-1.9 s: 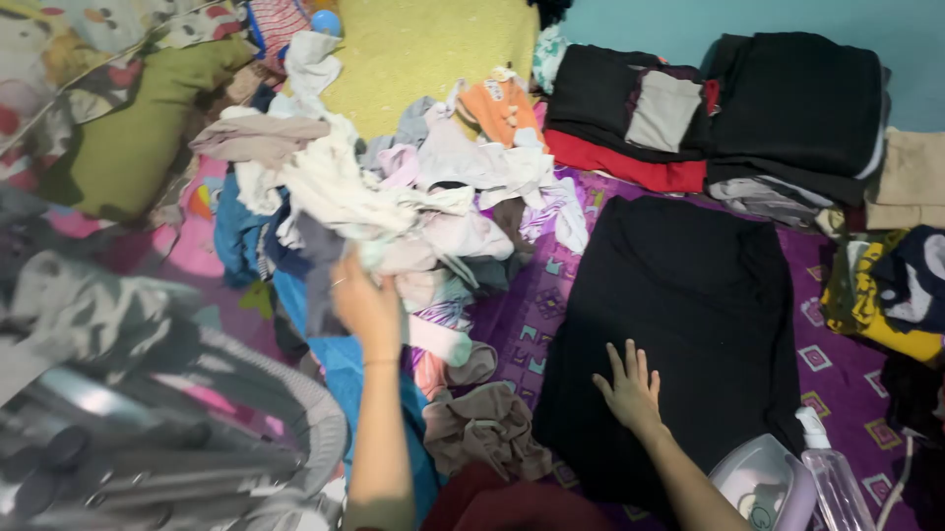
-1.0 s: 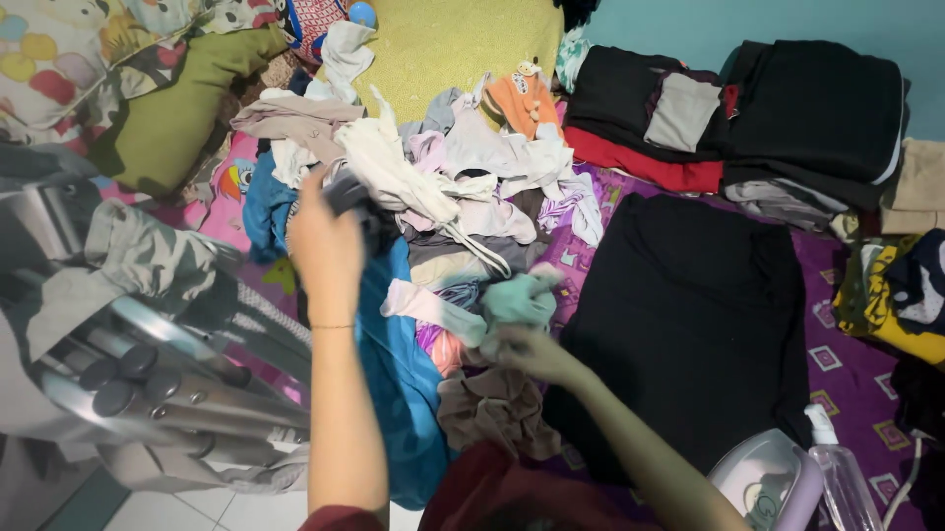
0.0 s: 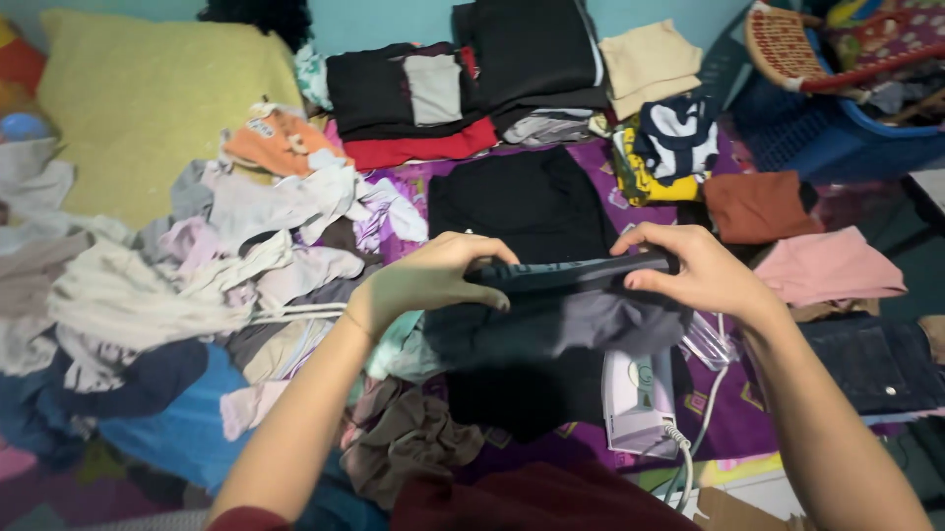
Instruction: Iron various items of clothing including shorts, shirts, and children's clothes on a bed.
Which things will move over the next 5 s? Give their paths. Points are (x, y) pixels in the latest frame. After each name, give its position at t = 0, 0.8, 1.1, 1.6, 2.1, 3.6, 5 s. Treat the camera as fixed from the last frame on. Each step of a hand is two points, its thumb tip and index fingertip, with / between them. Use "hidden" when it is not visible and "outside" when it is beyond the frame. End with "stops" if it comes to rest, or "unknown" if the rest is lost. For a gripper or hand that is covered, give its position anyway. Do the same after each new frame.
gray boxer briefs with dark lettering: (561, 310) (462, 214) (452, 245) (497, 286) (536, 297) (526, 265) (526, 265)
white and lilac iron: (639, 398) (639, 398) (639, 398) (639, 398) (639, 398) (640, 392) (568, 296)
left hand: (502, 307)/(512, 270) (483, 148)/(495, 159) (502, 168)/(499, 151) (529, 205)/(530, 194) (464, 235)/(470, 221) (295, 355)/(293, 348) (520, 298)/(513, 268)
right hand: (627, 286)/(622, 256) (593, 215)/(591, 203) (479, 251)/(482, 221) (543, 256)/(532, 264) (614, 291)/(608, 268) (654, 374)/(665, 377) (569, 276)/(579, 288)

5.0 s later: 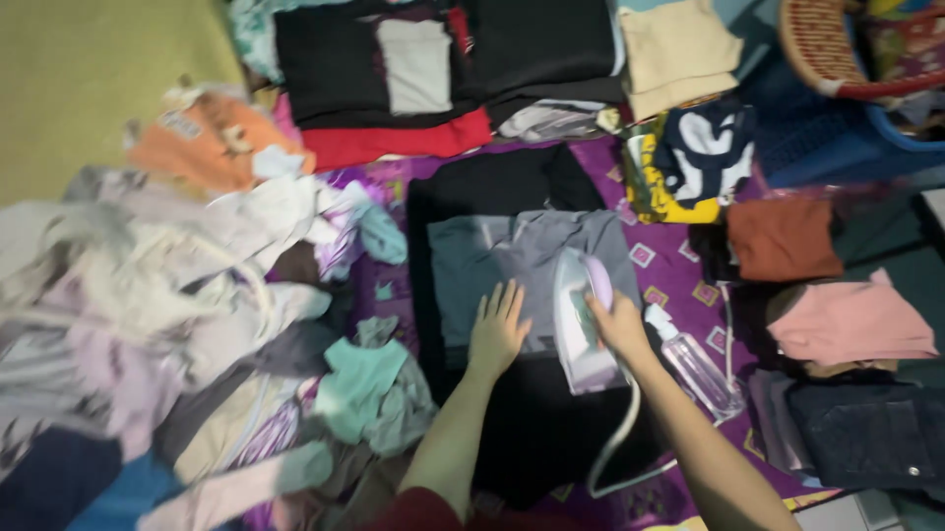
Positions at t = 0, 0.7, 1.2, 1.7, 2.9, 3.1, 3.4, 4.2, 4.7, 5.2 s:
gray boxer briefs with dark lettering: (524, 280) (524, 280) (524, 280) (527, 264) (459, 279) (459, 279) (459, 279) (479, 268) (498, 255) (517, 338)
white and lilac iron: (586, 320) (632, 388) (649, 421) (649, 421) (606, 374) (514, 311) (487, 266) (621, 361) stops
left hand: (529, 320)/(522, 285) (536, 326)/(531, 291) (588, 371)/(596, 337) (621, 295)/(587, 272) (489, 368)/(491, 349) (469, 361)/(475, 343) (465, 364)/(472, 348) (461, 285)/(441, 258) (461, 246)/(464, 243) (479, 376)/(476, 343)
right hand: (587, 297)/(595, 306) (641, 369)/(650, 380) (641, 273)/(666, 261) (600, 216)/(602, 220) (607, 348)/(628, 329) (506, 279)/(527, 253) (475, 225)/(491, 211) (609, 305)/(632, 273) (561, 248)/(555, 246) (553, 392)/(561, 348)

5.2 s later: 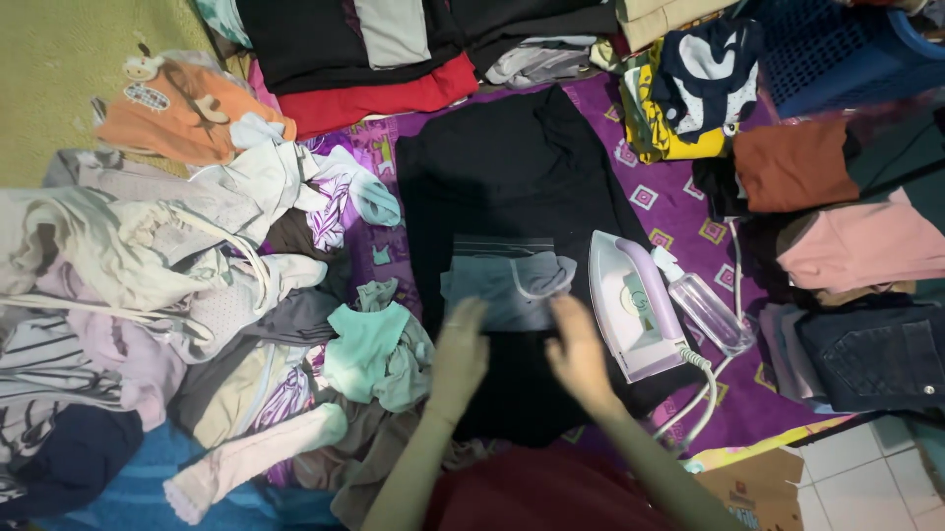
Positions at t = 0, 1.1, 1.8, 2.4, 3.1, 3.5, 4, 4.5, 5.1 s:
gray boxer briefs with dark lettering: (505, 286) (471, 271) (440, 233) outside (378, 20) stops
gray boxer briefs with striped waistband: (281, 322) (281, 322) (281, 322) (281, 322) (281, 322) (246, 328) (228, 316) (473, 226) (501, 259)
left hand: (477, 332)/(472, 300) (442, 261)/(469, 263) (432, 243)/(413, 229) (404, 61)/(385, 22) (327, 369)/(323, 354) (298, 357)/(272, 341) (307, 280)/(305, 253) (338, 218)/(332, 197) (505, 207)/(488, 211)
right hand: (552, 344)/(558, 300) (467, 307)/(477, 280) (467, 229)/(459, 224) (390, 33)/outside (331, 340)/(316, 320) (383, 386)/(344, 354) (338, 340)/(344, 267) (626, 179)/(612, 144) (523, 252)/(537, 214)

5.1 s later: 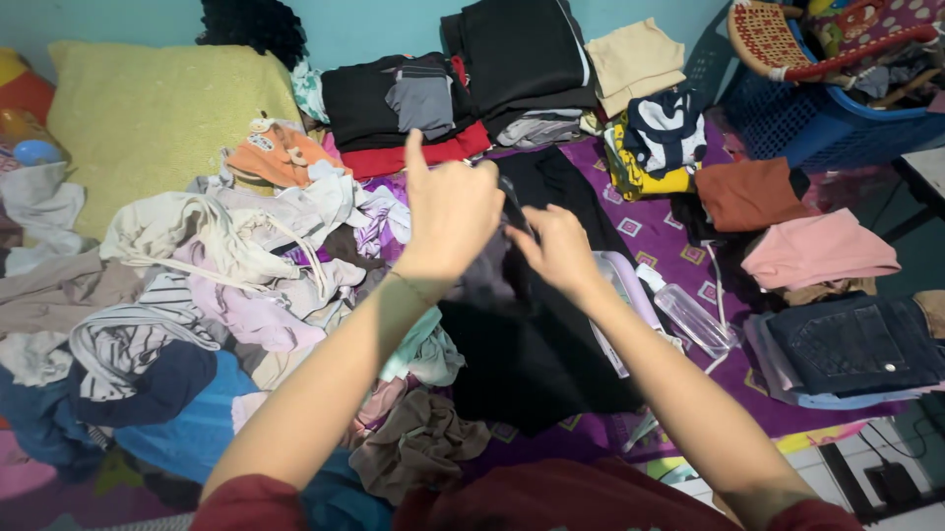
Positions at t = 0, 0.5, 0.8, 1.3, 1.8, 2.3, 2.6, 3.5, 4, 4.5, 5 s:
gray boxer briefs with striped waistband: (499, 251) (520, 239) (522, 242) (545, 343) (548, 149) (518, 281) stops
white and lilac iron: (626, 307) (626, 307) (626, 307) (626, 307) (626, 307) (626, 307) (626, 307) (626, 307) (626, 307) (626, 307) (554, 296)
clear spray bottle: (690, 313) (690, 313) (690, 313) (690, 313) (690, 313) (680, 314) (721, 291) (577, 361) (706, 340) (696, 310) (682, 292)
left hand: (491, 188)/(480, 191) (380, 221)/(365, 214) (421, 198)/(421, 205) (418, 259)/(410, 263) (428, 134)/(445, 123) (454, 333)/(452, 325) (482, 335)/(482, 330) (471, 331)/(474, 326) (467, 319)/(465, 308) (460, 313)/(443, 296) (455, 317)/(452, 300)
right hand: (512, 237)/(522, 211) (648, 207)/(641, 192) (650, 195)/(647, 193) (665, 295)/(672, 290) (690, 137)/(673, 122) (673, 330)/(685, 282) (705, 288)/(716, 240) (561, 346)/(560, 309) (679, 317)/(696, 279) (650, 295)/(666, 292) (556, 284)/(559, 299)

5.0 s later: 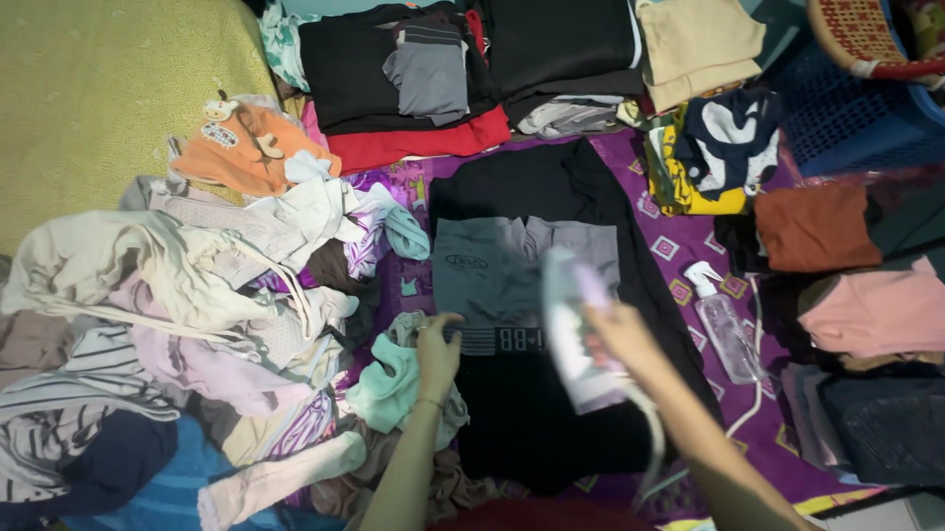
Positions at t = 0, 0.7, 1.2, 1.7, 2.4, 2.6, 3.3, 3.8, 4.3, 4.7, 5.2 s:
gray boxer briefs with striped waistband: (509, 283) (509, 283) (509, 283) (509, 283) (509, 283) (509, 283) (529, 290) (500, 283) (474, 283) stops
white and lilac iron: (582, 329) (497, 349) (464, 330) (538, 346) (597, 350) (601, 292) (672, 352) (672, 352) (672, 352) (640, 363) (502, 254)
left hand: (458, 334)/(455, 314) (455, 338)/(439, 301) (438, 332)/(428, 301) (488, 293)/(476, 268) (520, 314)/(505, 280) (527, 321)/(525, 289) (618, 362)/(615, 342) (559, 336)/(560, 325) (459, 344)/(449, 325) (493, 348)/(494, 329) (484, 374)/(482, 350)
right hand: (582, 311)/(584, 325) (487, 327)/(492, 341) (450, 302)/(461, 319) (533, 326)/(536, 341) (596, 329)/(595, 346) (601, 267)/(609, 298) (660, 275)/(685, 255) (562, 221)/(566, 224) (654, 283)/(692, 273) (648, 325)/(670, 313) (489, 204)/(504, 186)

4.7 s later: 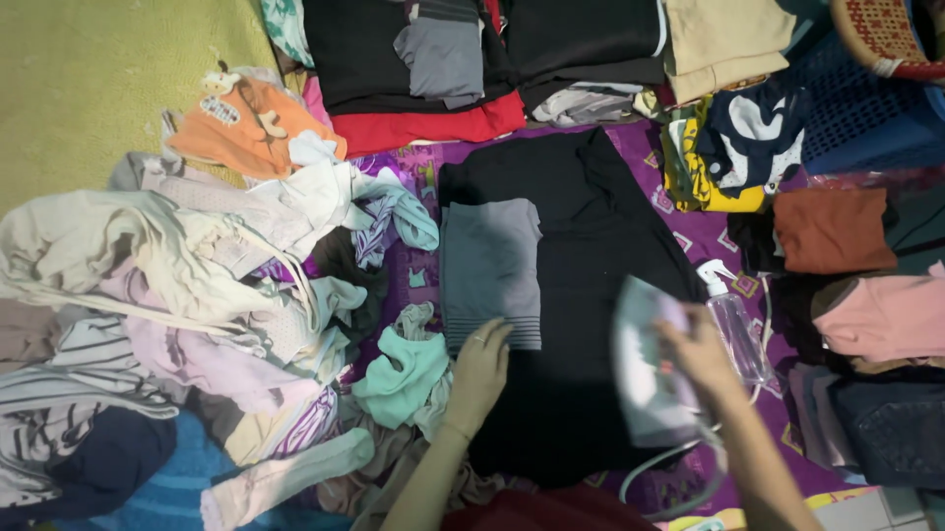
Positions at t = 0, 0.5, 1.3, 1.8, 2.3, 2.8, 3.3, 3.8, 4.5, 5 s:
gray boxer briefs with striped waistband: (492, 274) (492, 274) (490, 278) (519, 231) (529, 291) (488, 282) (472, 265) (439, 37) (447, 51) (447, 51)
white and lilac iron: (656, 363) (510, 247) (636, 359) stops
left hand: (504, 346)/(504, 326) (492, 372)/(490, 347) (460, 272)/(436, 265) (467, 230)/(466, 226) (494, 324)/(491, 310) (439, 311)/(440, 297) (450, 292)/(451, 281) (438, 213)/(447, 209) (449, 247)/(455, 243) (510, 353)/(495, 326)
right hand: (660, 323)/(681, 311) (498, 195)/(514, 176) (574, 283)/(591, 258) (567, 232)/(569, 238) (564, 332)/(580, 322) (463, 324)/(478, 291) (484, 269)/(485, 270) (441, 34)/outside (445, 136)/(449, 88) (519, 344)/(515, 311)

